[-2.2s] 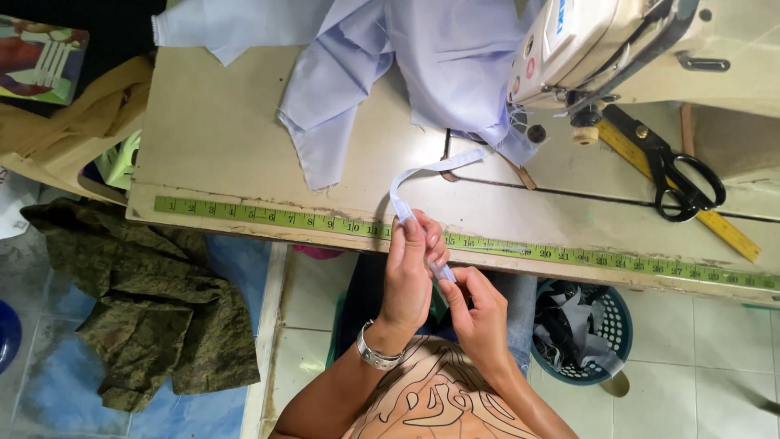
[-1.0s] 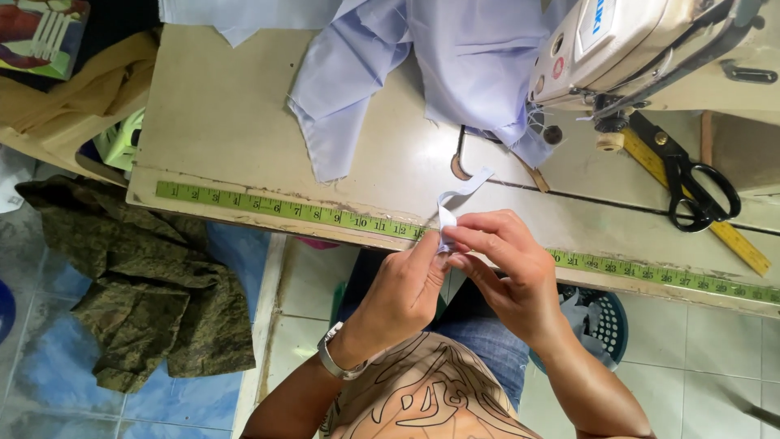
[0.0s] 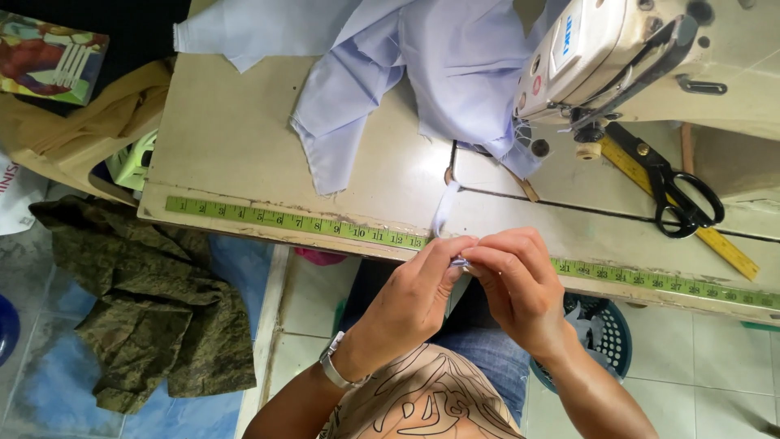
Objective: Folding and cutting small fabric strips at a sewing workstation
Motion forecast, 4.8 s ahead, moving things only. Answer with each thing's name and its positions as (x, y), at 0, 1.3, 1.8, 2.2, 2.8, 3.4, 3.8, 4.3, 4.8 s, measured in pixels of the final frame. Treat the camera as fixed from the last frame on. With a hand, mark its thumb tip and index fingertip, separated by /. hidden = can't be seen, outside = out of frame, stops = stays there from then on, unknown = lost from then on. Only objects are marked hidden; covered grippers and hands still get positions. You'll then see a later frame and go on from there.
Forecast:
narrow pale blue fabric strip: (453, 254) (545, 257) (536, 262) (545, 266) (546, 274) (549, 275) (534, 268) (468, 224) (462, 244)
left hand: (460, 270)/(475, 244) (537, 263)/(552, 267) (542, 284)/(563, 230) (534, 284)/(563, 242) (541, 275)/(557, 264) (534, 280)/(547, 269) (515, 268)/(526, 260) (417, 166)/(422, 146) (428, 241)/(466, 211)
right hand: (474, 264)/(468, 252) (572, 260)/(565, 255) (573, 261)/(562, 255) (579, 271)/(569, 264) (571, 278)/(563, 268) (578, 281)/(577, 270) (562, 272)/(556, 264) (508, 248)/(506, 242) (501, 278)/(497, 269)

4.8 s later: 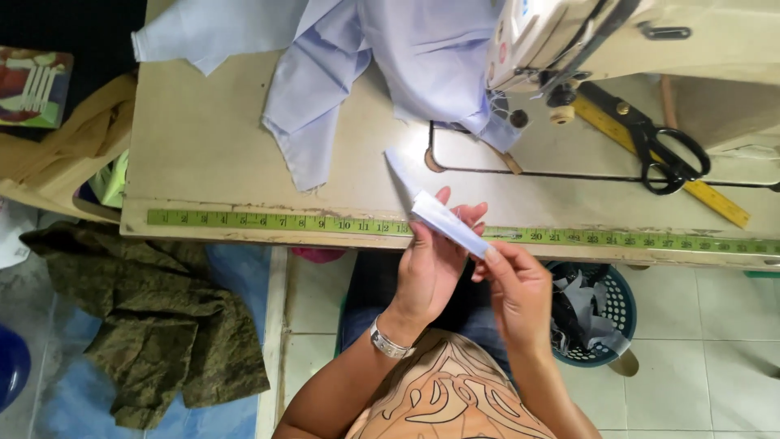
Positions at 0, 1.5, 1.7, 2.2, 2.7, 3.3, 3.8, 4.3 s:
narrow pale blue fabric strip: (446, 222) (434, 218) (432, 216) (452, 229) (477, 238) (493, 260) (502, 246) (478, 238)
left hand: (410, 222)/(447, 189) (451, 223)/(452, 194) (447, 222)/(448, 195) (468, 247)/(468, 212) (487, 255)/(484, 243) (493, 280)/(495, 274) (476, 253)/(480, 210) (475, 248)/(501, 226)
right hand: (489, 251)/(485, 243) (462, 266)/(455, 267) (468, 263)/(486, 232) (458, 231)/(470, 191) (491, 251)/(477, 225) (502, 266)/(494, 254) (539, 253)/(542, 248) (517, 268)/(523, 258)

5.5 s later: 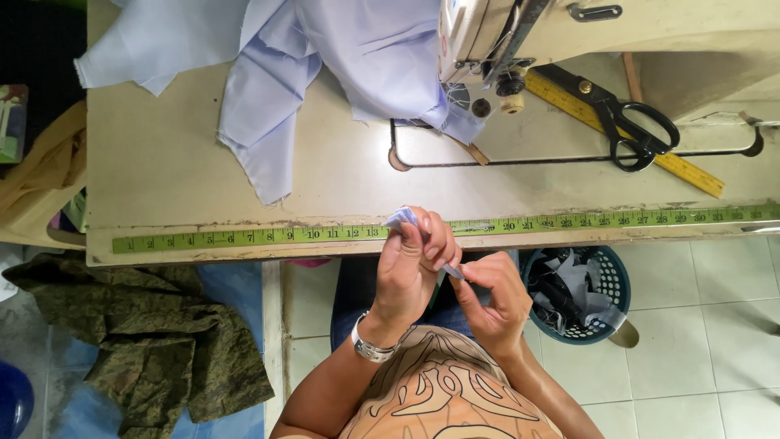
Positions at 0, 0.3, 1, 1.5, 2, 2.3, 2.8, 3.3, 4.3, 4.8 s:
narrow pale blue fabric strip: (406, 221) (391, 212) (447, 286) (454, 193) (430, 201) (391, 183) (386, 173) (401, 155) (407, 156) (415, 165)
black tailor's scissors: (604, 105) (604, 105) (604, 105) (604, 105) (604, 105) (604, 105) (604, 105) (607, 103) (611, 223) (611, 226)
left hand: (402, 224)/(429, 231) (390, 214)/(410, 226) (482, 258)/(496, 294) (448, 167)/(467, 169) (415, 162)/(435, 161) (353, 147)/(375, 153) (345, 141)/(363, 146) (363, 128)/(377, 133) (369, 132)/(382, 135) (381, 142)/(397, 147)
right hand: (450, 274)/(458, 270) (453, 264)/(456, 257) (512, 260)/(495, 263) (482, 217)/(488, 187) (438, 216)/(426, 219) (447, 224)/(438, 237) (603, 154)/(594, 154) (623, 150)/(633, 116) (663, 290)/(672, 247) (666, 283)/(672, 246)

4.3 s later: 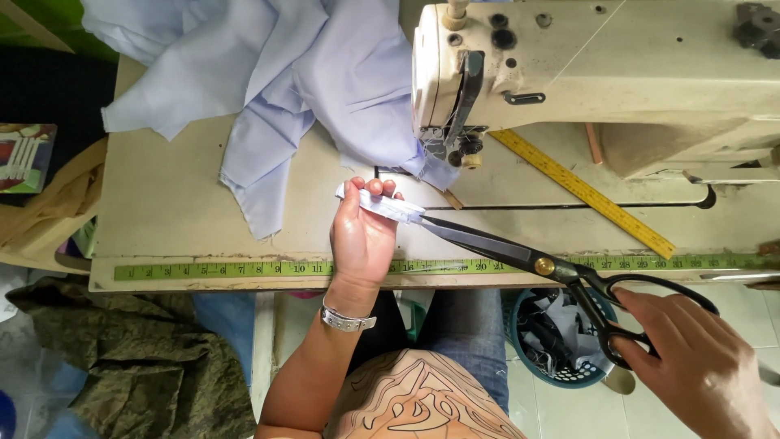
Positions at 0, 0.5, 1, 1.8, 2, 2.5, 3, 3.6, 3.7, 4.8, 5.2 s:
narrow pale blue fabric strip: (383, 205) (389, 213) (384, 216) (384, 219) (386, 220) (386, 221) (390, 221) (382, 219) (383, 216) (329, 214) (334, 217)
black tailor's scissors: (567, 272) (566, 275) (548, 271) (530, 291) (528, 290) (526, 293) (512, 288) (493, 288) (488, 286) (471, 292) (466, 285)
left hand: (350, 182)/(361, 186) (358, 192)/(372, 198) (352, 200)/(370, 201) (357, 204)/(373, 203) (359, 205)/(375, 204) (358, 204)/(374, 205) (362, 210)/(379, 211) (353, 212)/(373, 211) (353, 210)/(371, 211) (295, 207)/(315, 205) (303, 209)/(325, 206)
right hand: (616, 337)/(620, 297) (617, 331)/(618, 297) (589, 329)/(599, 296) (562, 343)/(571, 314) (560, 341)/(565, 315) (558, 341)/(565, 320) (534, 337)/(544, 317) (503, 335)/(519, 315) (496, 339)/(512, 313) (483, 339)/(494, 317) (474, 334)/(489, 308)

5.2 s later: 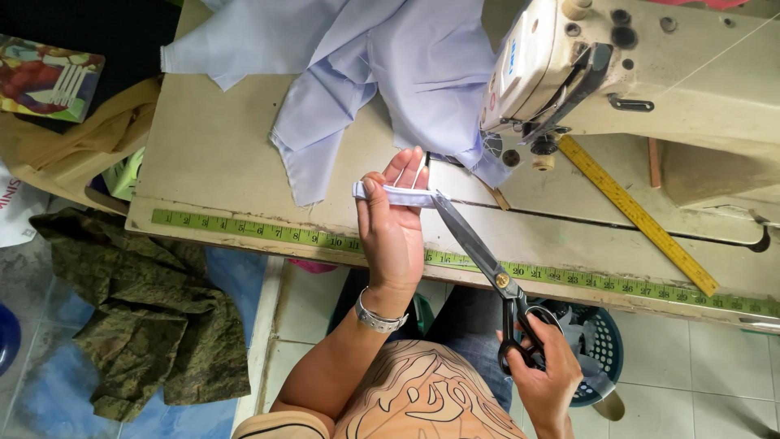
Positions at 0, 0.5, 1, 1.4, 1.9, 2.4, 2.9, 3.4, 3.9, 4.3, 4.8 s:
narrow pale blue fabric strip: (397, 196) (406, 193) (417, 190) (432, 190) (444, 197) (459, 218) (465, 222) (461, 210) (500, 236) (493, 241) (506, 253)
black tailor's scissors: (506, 288) (507, 286) (528, 282) (623, 218) (626, 204) stops
left hand: (368, 182)/(390, 183) (379, 178)/(400, 181) (383, 174)/(404, 175) (401, 166)/(415, 170) (407, 165)/(422, 173) (426, 189)/(443, 200) (424, 187)/(444, 196) (428, 187)/(452, 183) (462, 232)/(474, 224) (474, 243)/(480, 219) (487, 261)/(497, 245)
right hand: (505, 338)/(528, 315) (510, 332)/(528, 312) (525, 334)/(544, 316) (622, 274)/(644, 252) (589, 250)/(596, 234) (500, 243)/(490, 232) (494, 239)/(502, 244) (493, 229)/(491, 215) (533, 244)/(534, 237) (536, 252)/(533, 250) (518, 251)/(517, 251)

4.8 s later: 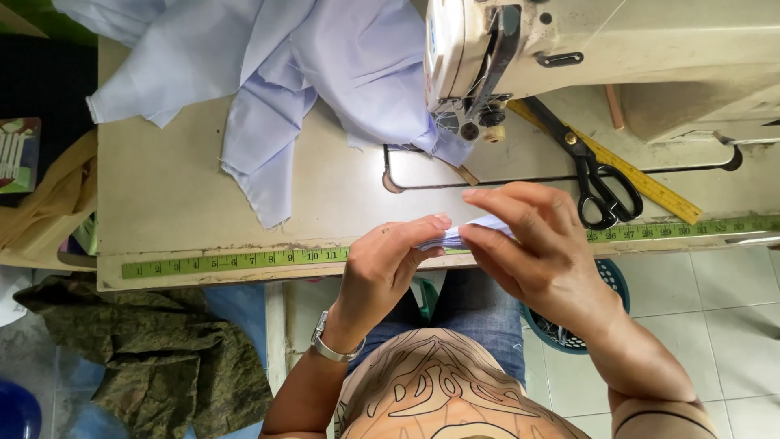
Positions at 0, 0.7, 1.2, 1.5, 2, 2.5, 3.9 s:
narrow pale blue fabric strip: (461, 235) (468, 234) (469, 246) (470, 242) (482, 252) (455, 229) (478, 251)
black tailor's scissors: (581, 154) (581, 154) (581, 154) (581, 154) (581, 154) (585, 157) (611, 268)
left hand: (446, 247)/(450, 229) (431, 237)/(435, 224) (446, 243)/(452, 230) (440, 240)/(448, 227) (452, 238)/(459, 226) (424, 224)/(429, 216) (442, 232)/(454, 225)
right hand: (471, 230)/(471, 231) (503, 223)/(497, 219) (477, 222)/(472, 226) (485, 224)/(481, 219) (489, 235)/(480, 234) (598, 209)/(608, 180) (665, 315)/(673, 283)

